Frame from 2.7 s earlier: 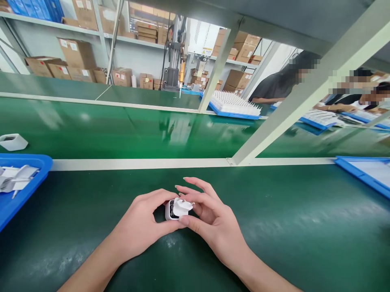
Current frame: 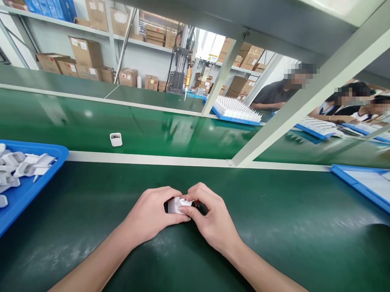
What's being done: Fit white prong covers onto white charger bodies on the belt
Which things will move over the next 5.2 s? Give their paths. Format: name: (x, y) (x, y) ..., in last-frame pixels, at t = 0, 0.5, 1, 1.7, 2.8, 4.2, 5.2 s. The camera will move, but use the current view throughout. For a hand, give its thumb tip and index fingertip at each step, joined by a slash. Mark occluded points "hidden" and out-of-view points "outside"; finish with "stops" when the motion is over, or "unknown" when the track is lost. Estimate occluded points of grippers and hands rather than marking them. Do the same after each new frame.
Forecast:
white charger body: (174, 206) (178, 208) (180, 211) (178, 208) (172, 222) hidden (166, 202)
white prong cover: (185, 204) (191, 204) (193, 201) (196, 205) (212, 178) hidden hidden
white charger body: (116, 140) (116, 140) (116, 140) (116, 140) (116, 140) (213, 147) (194, 207)
left hand: (188, 214)/(186, 205) (187, 214)/(188, 206) (192, 212)/(190, 201) (187, 216)/(187, 205) (166, 232)/(177, 214) unknown
right hand: (183, 203)/(183, 205) (187, 206)/(187, 208) (196, 205)/(190, 197) (196, 205)/(199, 205) (212, 177)/(214, 181) (207, 137)/(212, 139) (192, 223)/(198, 207)

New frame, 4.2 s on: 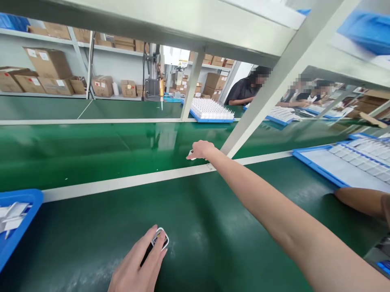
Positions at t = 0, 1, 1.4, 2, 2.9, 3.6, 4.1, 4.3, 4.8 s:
white charger body: hidden (151, 226) (153, 234) (170, 235) (165, 246) (166, 245) (165, 245) (166, 244) (201, 274)
white prong cover: hidden hidden hidden (205, 202) (169, 241) (168, 241) (168, 240) (167, 240) (198, 244)
white charger body: (192, 155) (179, 220) (192, 220) (191, 215) stops
right hand: (186, 146)/(191, 147) (180, 235)/(184, 217) (193, 225)/(198, 217) (201, 204)/(194, 209) (171, 241)/(169, 239) (176, 239)/(166, 240) (178, 237)/(166, 242) (175, 237)/(164, 239) (197, 271)/(193, 248)

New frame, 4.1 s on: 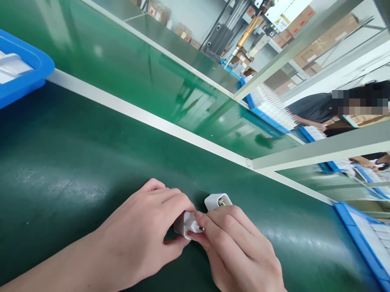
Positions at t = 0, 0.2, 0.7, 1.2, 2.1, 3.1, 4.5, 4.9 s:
white charger body: (181, 224) (182, 223) outside (321, 231) hidden hidden hidden hidden
white prong cover: (193, 223) (193, 223) (268, 277) (340, 234) hidden hidden hidden hidden
white charger body: (218, 203) (218, 203) (218, 203) (218, 203) (190, 203) (204, 231) (204, 224) (203, 221)
white prong cover: hidden hidden hidden hidden hidden (226, 206) (234, 184) (230, 184)
left hand: (183, 223)/(189, 226) (185, 230)/(191, 224) outside/(199, 205) (205, 247)/(190, 232) unknown
right hand: (206, 227)/(193, 226) (203, 225)/(193, 221) outside/(268, 284) (315, 236)/(321, 219) (179, 213)/(179, 181) (255, 203)/(237, 195) (234, 185)/(230, 175) (231, 184)/(223, 169)

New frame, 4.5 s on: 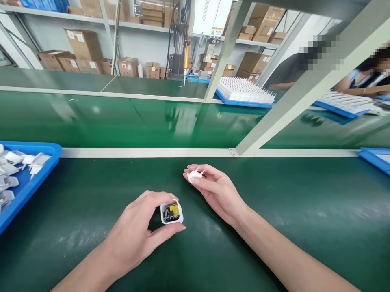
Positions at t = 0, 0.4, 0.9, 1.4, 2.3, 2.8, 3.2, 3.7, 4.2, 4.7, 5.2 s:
white charger body: (172, 213) (173, 211) (172, 208) (170, 206) (172, 210) (169, 212) (170, 212) (171, 212) (170, 215) (173, 247) (175, 261)
white prong cover: (195, 176) (192, 177) (193, 179) (197, 180) (182, 203) (176, 208) (174, 207) (173, 207) (171, 211) (173, 219) (178, 230)
left hand: (179, 221)/(174, 202) (178, 220)/(179, 218) (179, 214)/(177, 210) (175, 210)/(174, 206) (176, 219)/(179, 187) (176, 220)/(179, 189) (176, 217)/(177, 193) (175, 216)/(178, 197) (177, 217)/(179, 198) (179, 264)/(180, 190) (180, 277)/(185, 200)
right hand: (193, 177)/(193, 170) (190, 177)/(187, 168) (191, 177)/(192, 177) (194, 182)/(197, 176) (179, 207)/(178, 200) (176, 205)/(173, 206) (177, 205)/(173, 206) (174, 207)/(168, 209) (171, 205)/(167, 211) (174, 285)/(173, 232) (167, 268)/(160, 248)

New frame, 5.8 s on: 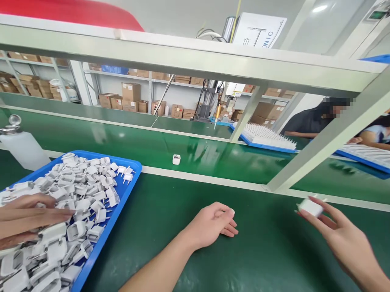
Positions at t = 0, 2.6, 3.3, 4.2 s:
white charger body: (308, 208) hidden hidden (328, 220)
white prong cover: (318, 204) hidden hidden (339, 218)
white charger body: (176, 160) (224, 166) (219, 236) (219, 236)
left hand: (238, 211)/(234, 214) (121, 214)/(125, 203) (121, 206)/(116, 200) (212, 247)/(210, 214)
right hand: (302, 207)/(305, 198) (220, 169)/(217, 166) (228, 227)/(219, 208) (228, 214)/(226, 201)

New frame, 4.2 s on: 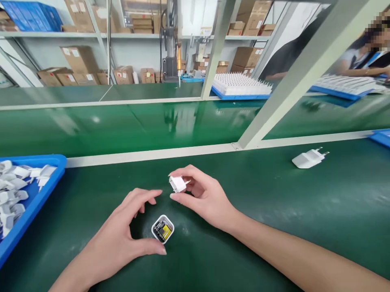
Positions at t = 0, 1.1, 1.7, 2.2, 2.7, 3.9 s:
white charger body: (163, 230) (163, 217) (160, 205) (159, 209) (166, 208) (160, 209)
white prong cover: (178, 183) (178, 183) (173, 189) (162, 205) (163, 194) (160, 205)
left hand: (159, 239)/(160, 197) (166, 222)/(173, 210) (162, 212)/(164, 197) (168, 213)/(165, 205) (168, 215)/(163, 211) (166, 210)/(160, 212)
right hand: (171, 198)/(170, 179) (178, 173)/(175, 177) (172, 185)/(173, 175) (160, 206)/(159, 204) (161, 187)/(160, 180) (162, 203)/(160, 208)

